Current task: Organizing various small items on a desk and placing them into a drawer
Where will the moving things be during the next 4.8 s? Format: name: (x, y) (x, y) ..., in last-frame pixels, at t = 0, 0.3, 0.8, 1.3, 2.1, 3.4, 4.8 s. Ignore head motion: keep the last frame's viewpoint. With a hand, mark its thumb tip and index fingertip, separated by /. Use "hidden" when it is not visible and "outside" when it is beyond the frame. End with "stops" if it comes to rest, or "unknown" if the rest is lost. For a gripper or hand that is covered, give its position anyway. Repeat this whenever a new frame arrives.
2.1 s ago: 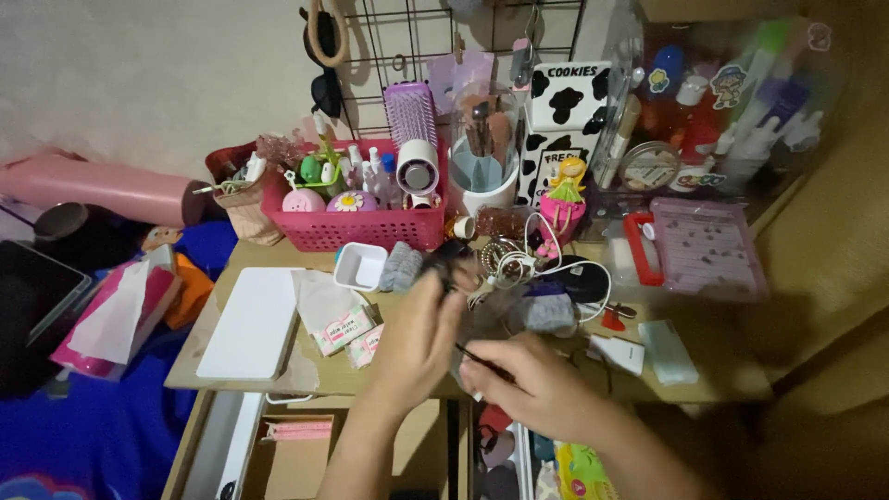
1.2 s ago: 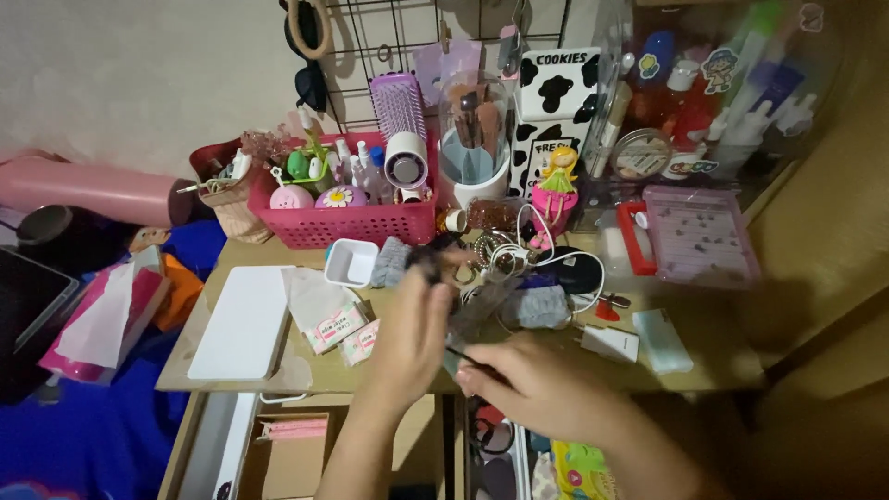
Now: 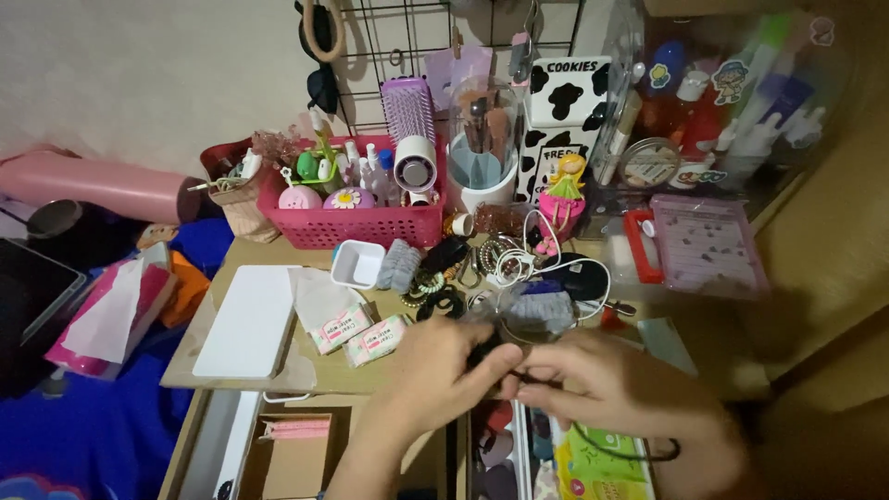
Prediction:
long black cable: (489, 353) (478, 350) (440, 282) (487, 303) (482, 333) (482, 329) (490, 333)
left hand: (519, 347)/(473, 373) (465, 334)/(451, 372) (434, 285)/(477, 243) (487, 308)/(486, 333) (489, 340)/(478, 366) (497, 318)/(475, 323) (495, 316)/(478, 326)
right hand: (518, 393)/(516, 401) (528, 370)/(519, 375) (463, 355)/(458, 364) (525, 334)/(481, 354) (499, 342)/(478, 305) (482, 365)/(476, 359) (511, 327)/(510, 318)

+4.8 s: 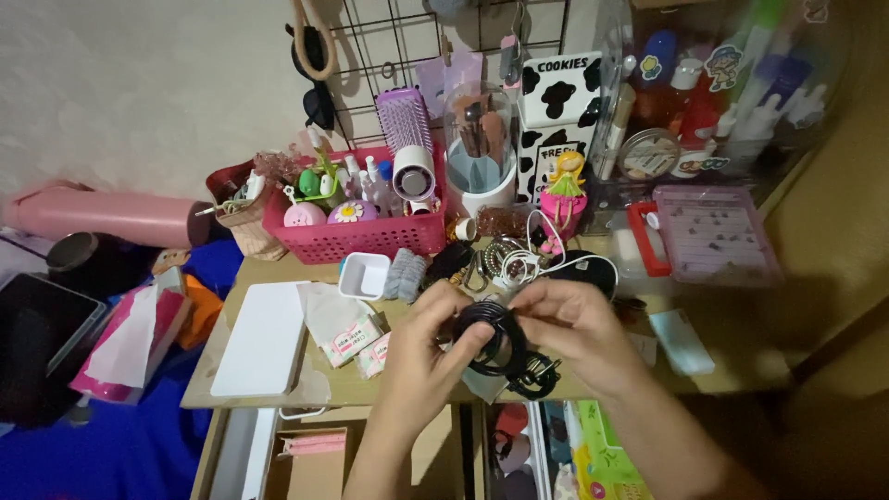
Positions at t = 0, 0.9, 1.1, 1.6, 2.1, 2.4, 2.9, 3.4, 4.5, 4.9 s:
long black cable: (489, 337) (471, 346) (445, 371) (264, 446) (219, 491) outside outside hidden outside outside
coiled black cable: (445, 316) (445, 316) (445, 316) (445, 316) (445, 316) (445, 316) (445, 316) (445, 316) (480, 306) (481, 324)
left hand: (491, 321)/(476, 331) (487, 335)/(497, 306) (451, 364)/(463, 342) (262, 447)/(252, 423) outside/(209, 485) outside outside outside/(229, 497) (461, 311)/(455, 331) (460, 332)/(456, 338)
right hand: (511, 330)/(509, 321) (487, 349)/(472, 351) (452, 375)/(436, 369) (288, 439)/(281, 422) (238, 486)/(230, 482) (256, 499)/(246, 491) outside (360, 402)/(342, 398) (501, 304)/(502, 269) (487, 325)/(488, 288)

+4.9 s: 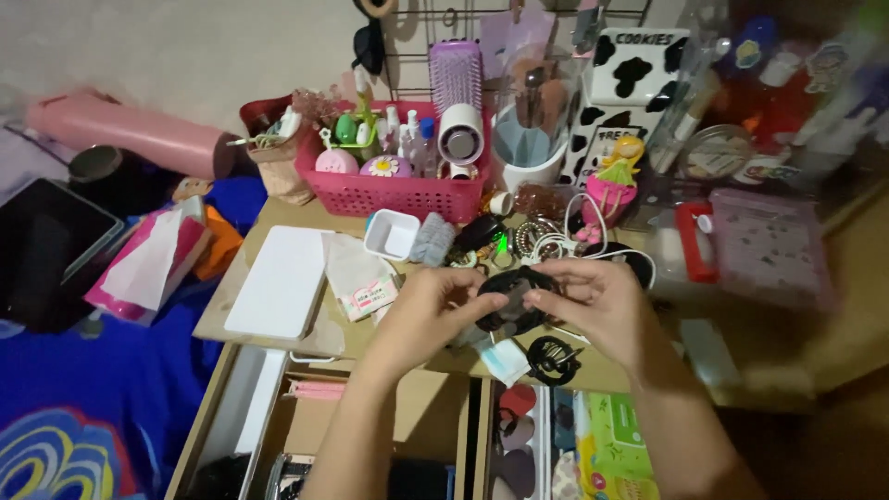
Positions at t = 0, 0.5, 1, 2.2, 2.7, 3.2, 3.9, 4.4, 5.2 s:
coiled black cable: (513, 300) (311, 367) (220, 435) hidden hidden hidden hidden hidden hidden
coiled white cable: (551, 249) (551, 249) (551, 249) (551, 249) (551, 249) (567, 247) (562, 290) (542, 296) (547, 282)
left hand: (502, 305)/(495, 311) (278, 376)/(286, 350) (203, 451)/(216, 420) (225, 438)/(245, 411) (500, 304)/(505, 296) (551, 253)/(549, 230) (551, 295)/(548, 274) (533, 306)/(539, 297) (541, 286)/(539, 270)
right hand: (529, 302)/(533, 265) (332, 387)/(326, 348) (236, 441)/(224, 426) (275, 445)/(253, 423) (588, 247)/(586, 224) (624, 242)/(622, 219) (573, 289)/(565, 258) (577, 264)/(569, 258) (559, 290)/(554, 260)

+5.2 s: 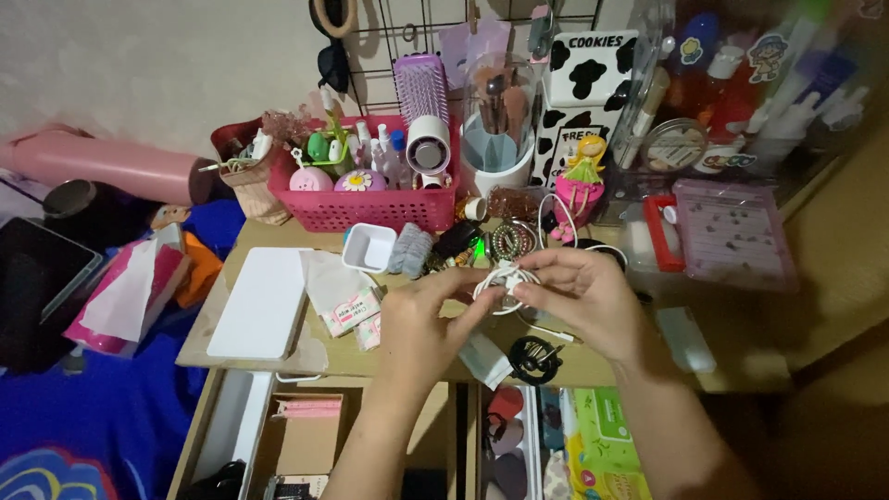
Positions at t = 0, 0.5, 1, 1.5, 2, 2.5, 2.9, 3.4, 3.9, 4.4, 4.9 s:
coiled white cable: (504, 287) (428, 320) (339, 364) (199, 458) (223, 451) hidden hidden hidden hidden hidden hidden
white cable with round charging puck: (572, 239) (572, 239) (572, 239) (572, 239) (572, 239) (572, 239) (572, 239) (572, 239) (574, 252) (573, 257) (543, 247)
left hand: (498, 292)/(495, 277) (432, 342)/(438, 334) (338, 371)/(336, 366) (190, 467)/(186, 444) (205, 465)/(218, 456) (210, 470)/(224, 478) (222, 462)/(216, 460) (266, 431)/(274, 400) (522, 308)/(523, 278) (523, 288)/(515, 285) (506, 271)/(529, 290)
right hand: (517, 295)/(512, 266) (447, 310)/(437, 305) (356, 375)/(363, 352) (214, 466)/(213, 460) (247, 457)/(240, 450) (253, 476)/(247, 474) (257, 473)/(243, 476) (302, 434)/(266, 419) (579, 306)/(580, 309) (587, 314)/(584, 306) (561, 287)/(556, 277)

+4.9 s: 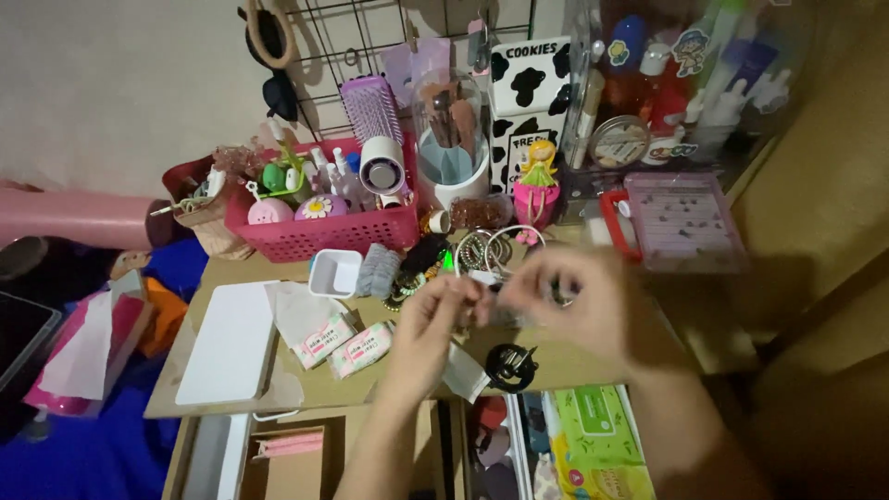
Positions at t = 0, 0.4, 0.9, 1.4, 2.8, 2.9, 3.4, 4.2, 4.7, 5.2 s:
white cable with round charging puck: (500, 257) (423, 281) (497, 294) (421, 275) (385, 281) (364, 274) (426, 310) (400, 344) (407, 349) (424, 357)
left hand: (459, 287)/(485, 303) (379, 271)/(407, 273) (461, 304)/(476, 330) (337, 270)/(359, 280) (325, 310)/(354, 294) (331, 304)/(352, 295) (431, 324)/(436, 300) (407, 368)/(418, 358) (436, 369)/(416, 371) (412, 361)/(431, 388)
right hand: (514, 298)/(509, 289) (489, 314)/(464, 294) (494, 283)/(488, 279) (483, 336)/(471, 325) (483, 306)/(474, 311) (483, 323)/(472, 325) (460, 419)/(493, 438) (424, 389)/(430, 410) (439, 382)/(447, 396) (434, 367)/(417, 344)

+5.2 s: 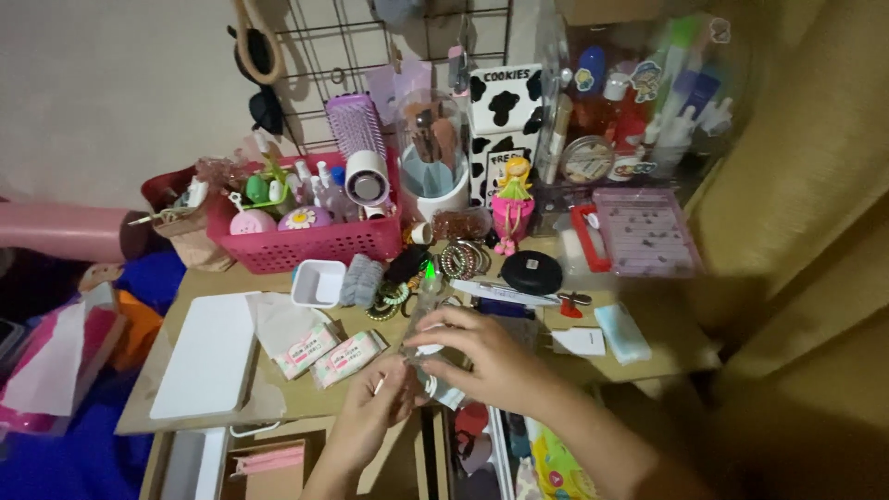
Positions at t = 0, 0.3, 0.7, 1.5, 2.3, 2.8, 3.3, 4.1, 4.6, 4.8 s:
white cable with round charging puck: (410, 362) (405, 368) (409, 378) (401, 381) (405, 364) (400, 373) (365, 379) outside outside outside
left hand: (401, 362)/(419, 389) (407, 361)/(422, 384) (392, 357)/(399, 388) (384, 357)/(379, 381) (388, 365)/(391, 358) (388, 361)/(387, 343) (355, 383)/(348, 363) outside outside outside
right hand: (423, 366)/(406, 345) (422, 369)/(410, 356) (431, 348)/(408, 334) (416, 374)/(409, 370) (416, 363)/(409, 349) (415, 390)/(407, 379) (383, 392)/(363, 352) outside/(172, 494) outside outside

